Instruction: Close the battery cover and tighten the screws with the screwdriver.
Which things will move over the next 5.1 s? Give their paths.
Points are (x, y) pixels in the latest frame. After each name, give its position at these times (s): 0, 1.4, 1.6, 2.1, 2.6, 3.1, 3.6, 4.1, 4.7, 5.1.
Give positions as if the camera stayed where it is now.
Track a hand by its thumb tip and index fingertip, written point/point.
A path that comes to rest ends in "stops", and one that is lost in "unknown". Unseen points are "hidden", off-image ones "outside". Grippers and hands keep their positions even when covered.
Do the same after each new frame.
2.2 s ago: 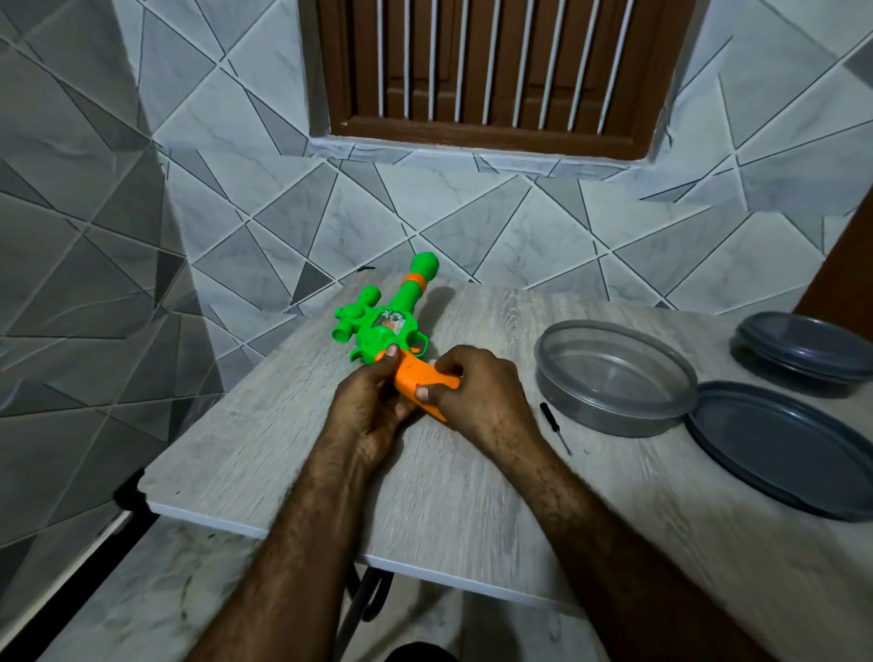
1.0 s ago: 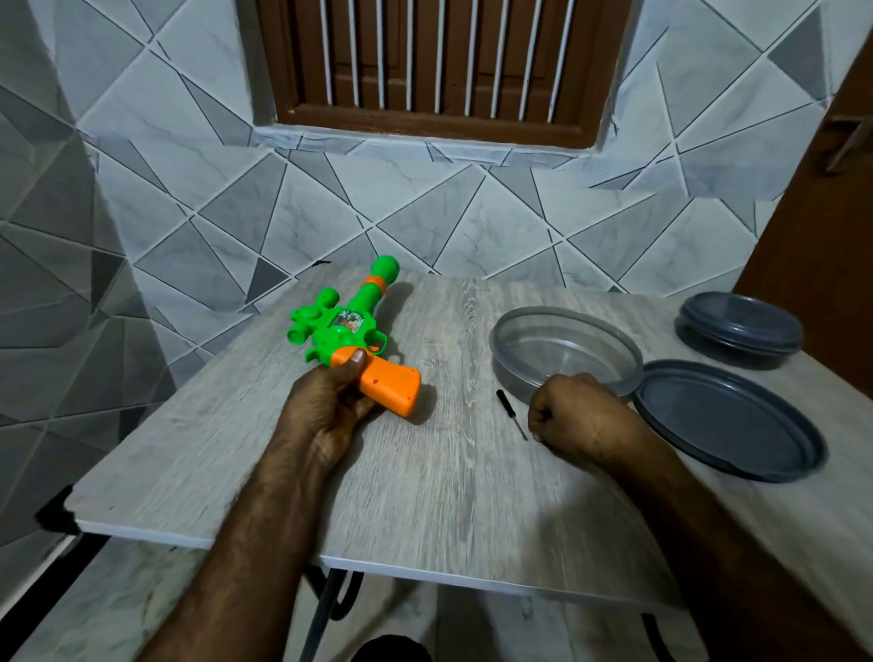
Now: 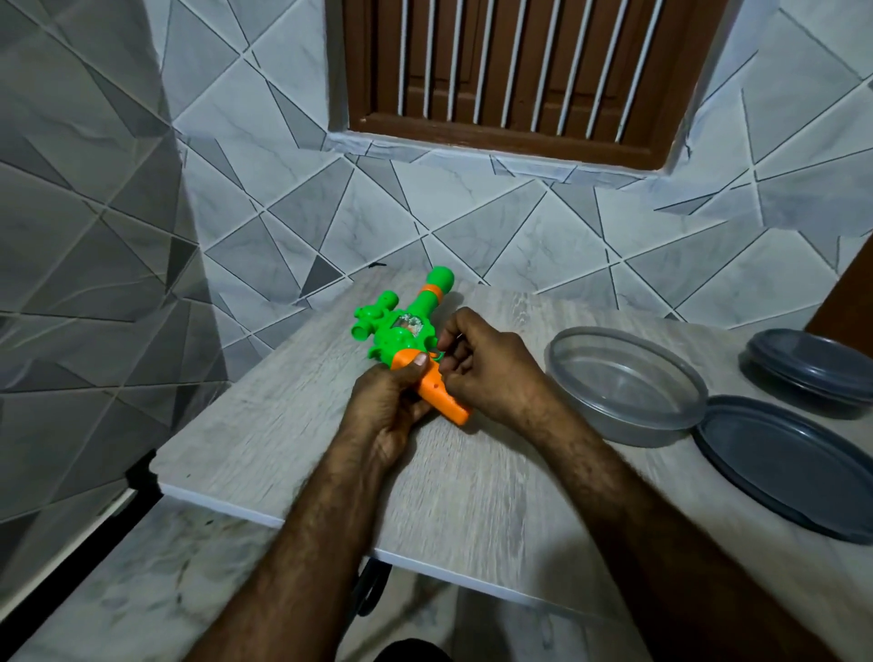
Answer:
small black screwdriver: (562, 430) (562, 430) (562, 430) (541, 392) (518, 350) (457, 347) (456, 353) (460, 354) (448, 362) (447, 359)
right hand: (450, 377)/(440, 349) (434, 390)/(435, 365) (442, 412)/(429, 367) (553, 415)/(552, 425) (513, 365)/(502, 341) (450, 358)/(451, 343) (444, 364)/(452, 349) (447, 367)/(457, 354) (447, 340)/(434, 324) (429, 337)/(441, 328)

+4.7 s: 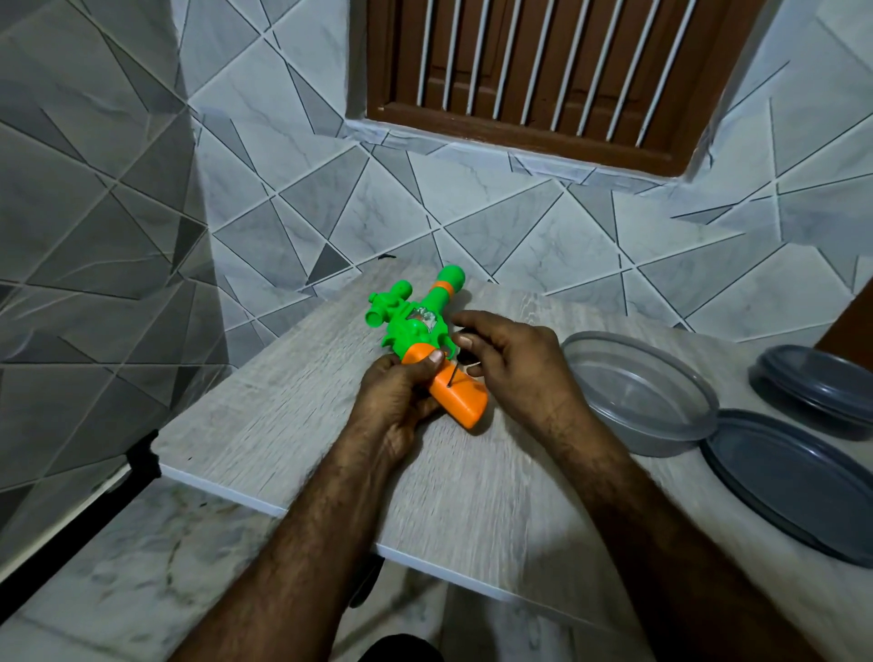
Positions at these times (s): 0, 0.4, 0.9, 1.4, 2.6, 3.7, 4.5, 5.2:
small black screwdriver: (460, 359) (459, 355) (466, 364) (460, 361) (463, 356) (463, 361) (481, 352) (498, 380)
left hand: (444, 356)/(436, 347) (444, 358)/(438, 348) (441, 358)/(437, 351) (442, 356)/(438, 349) (443, 358)/(436, 352) (443, 360)/(438, 352) (442, 361)/(439, 359) (438, 365)/(432, 367)
right hand: (461, 336)/(448, 319) (443, 332)/(455, 323) (448, 339)/(467, 338) (439, 334)/(463, 345) (474, 346)/(473, 332) (454, 324)/(469, 329) (482, 307)/(508, 342) (502, 361)/(499, 379)

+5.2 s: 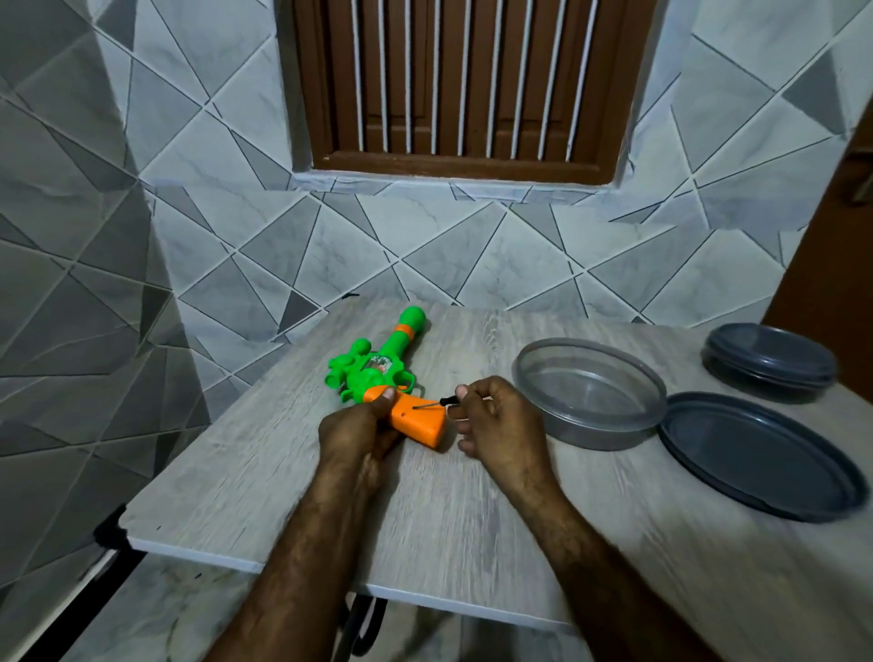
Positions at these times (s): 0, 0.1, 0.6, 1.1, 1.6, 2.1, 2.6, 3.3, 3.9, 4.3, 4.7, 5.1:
small black screwdriver: (445, 401) (441, 405) (445, 413) (462, 392) (524, 411) (538, 405) (516, 362) (503, 334) (504, 348) stops
large translucent round container: (589, 393) (589, 393) (589, 393) (589, 393) (589, 393) (589, 393) (589, 393) (592, 411) (588, 416) stops
large dark grey lid: (761, 455) (761, 455) (761, 455) (761, 455) (762, 450) (765, 424) (669, 326) (586, 355) (582, 371) stops
left hand: (398, 394)/(394, 397) (400, 395)/(395, 399) (375, 390)/(367, 413) (459, 380)/(470, 382) (520, 393)/(542, 388) (542, 391)/(561, 391) (532, 361)/(546, 363) (536, 332)/(536, 351) (531, 343)/(527, 362) (533, 348)/(530, 366) stops
right hand: (452, 382)/(454, 399) (455, 391)/(452, 404) (461, 403)/(459, 409) (467, 400)/(470, 391) (681, 447)/(693, 440) (739, 429)/(740, 423) (750, 291)/(752, 294) (669, 336)/(664, 372) (661, 353)/(659, 386) (655, 359)/(654, 390) (644, 366)/(646, 383) (645, 369)/(649, 384)

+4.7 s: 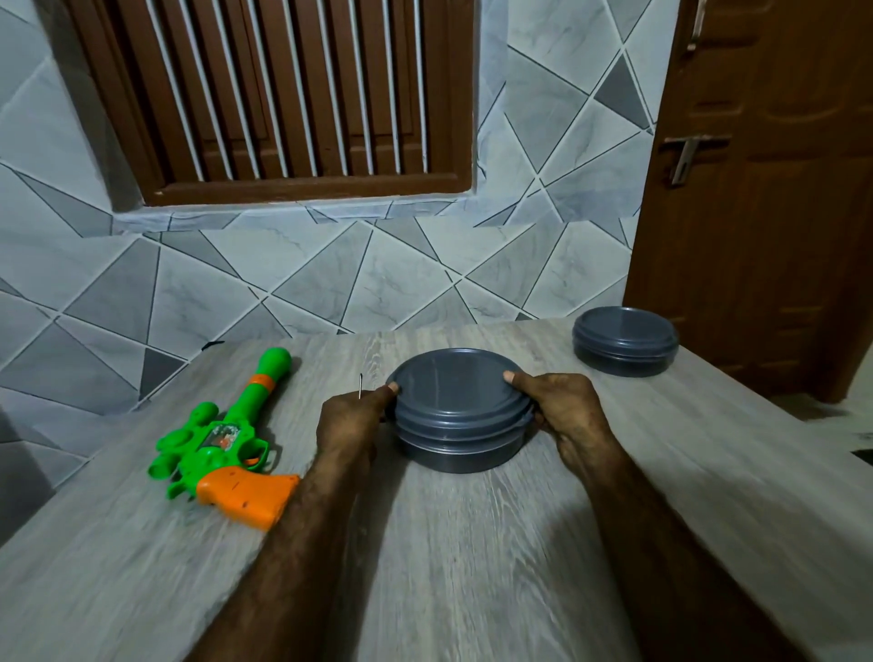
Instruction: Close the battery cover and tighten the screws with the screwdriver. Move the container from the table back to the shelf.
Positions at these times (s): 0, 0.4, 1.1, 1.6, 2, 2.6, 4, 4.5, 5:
small black screwdriver: (360, 388) (358, 387) (371, 400) (370, 398) (367, 399) (385, 363) (516, 360) hidden hidden
large dark grey lid: (458, 388) (458, 389) (458, 390) (457, 391) (459, 392) (460, 388) (485, 370) hidden hidden
left hand: (394, 380)/(393, 399) (395, 380)/(394, 399) (423, 385)/(414, 393) (420, 388)/(414, 403) (421, 387)/(411, 401) (403, 358)/(431, 377) (456, 348)/(438, 348) unknown
right hand: (505, 374)/(512, 390) (507, 378)/(515, 391) (493, 378)/(513, 380) (494, 382)/(514, 382) (496, 383)/(516, 385) (494, 362)/(498, 359) (508, 343)/(503, 349) unknown

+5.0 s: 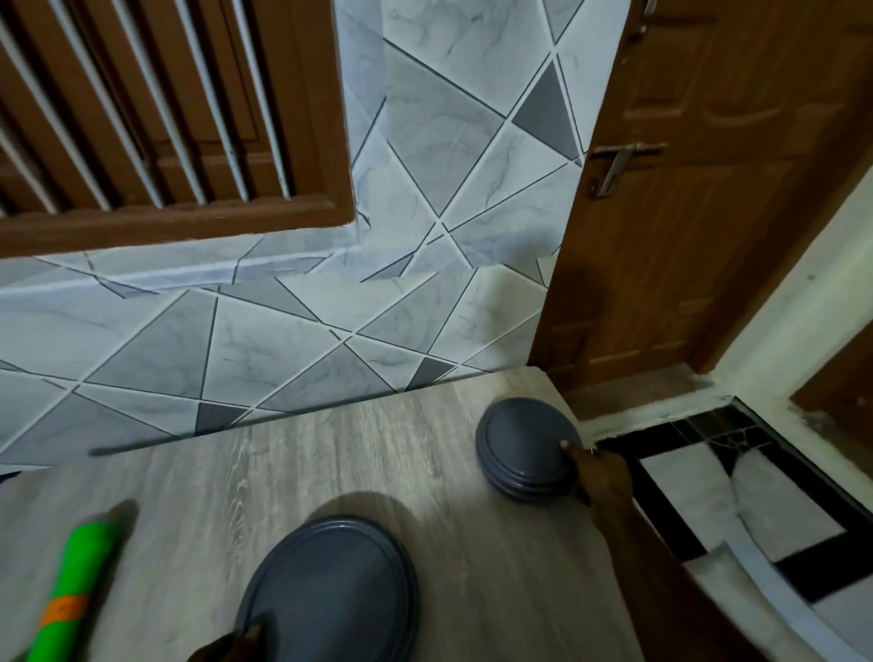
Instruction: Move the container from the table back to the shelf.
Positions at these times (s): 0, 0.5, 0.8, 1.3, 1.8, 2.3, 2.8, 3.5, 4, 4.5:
large translucent round container: hidden hidden (385, 586) (388, 555) (407, 577) (446, 565) outside hidden hidden hidden
large dark grey lid: hidden hidden (379, 555) (384, 516) (402, 532) (430, 526) (528, 642) hidden hidden hidden
small grey lidded container: hidden hidden (512, 455) (533, 441) (582, 455) (582, 431) (605, 437) outside hidden hidden

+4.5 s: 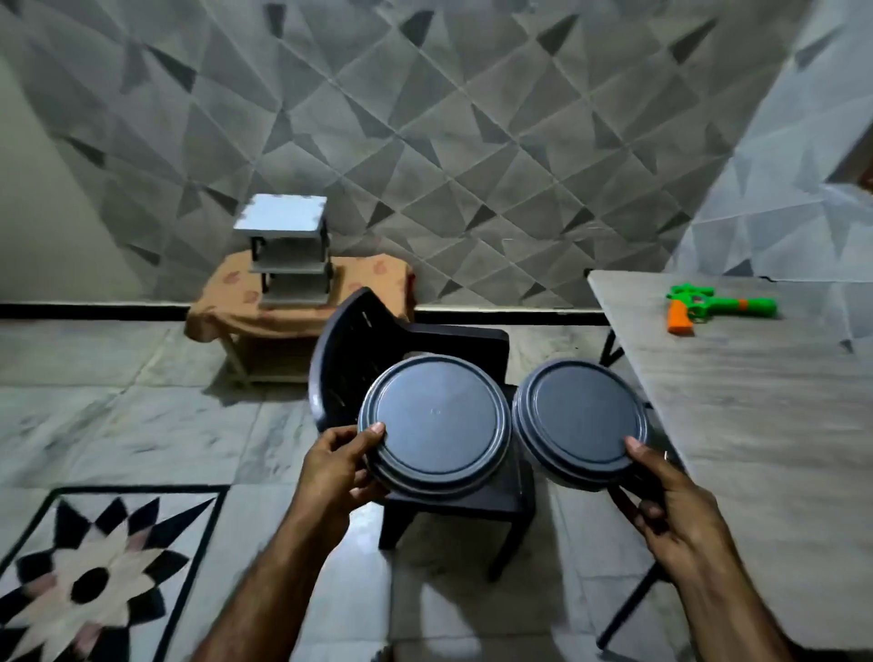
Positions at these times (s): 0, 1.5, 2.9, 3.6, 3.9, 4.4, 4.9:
large translucent round container: (435, 442) (152, 308) (249, 227) (280, 261) stops
large dark grey lid: (435, 420) (152, 296) (250, 225) (281, 259) stops
small grey lidded container: (580, 423) (208, 240) (274, 174) (283, 185) (286, 191) stops
left hand: (384, 427)/(376, 432) (111, 302)/(110, 315) (237, 232)/(236, 236) (260, 262)/(254, 265) (263, 251)/(261, 251) (265, 245)/(265, 253) (267, 245)/(270, 249)
right hand: (622, 445)/(624, 448) (227, 243)/(234, 246) (285, 173)/(289, 180) (296, 186)/(301, 188) (298, 188)/(305, 194) (297, 189)/(307, 202) (299, 193)/(304, 206)

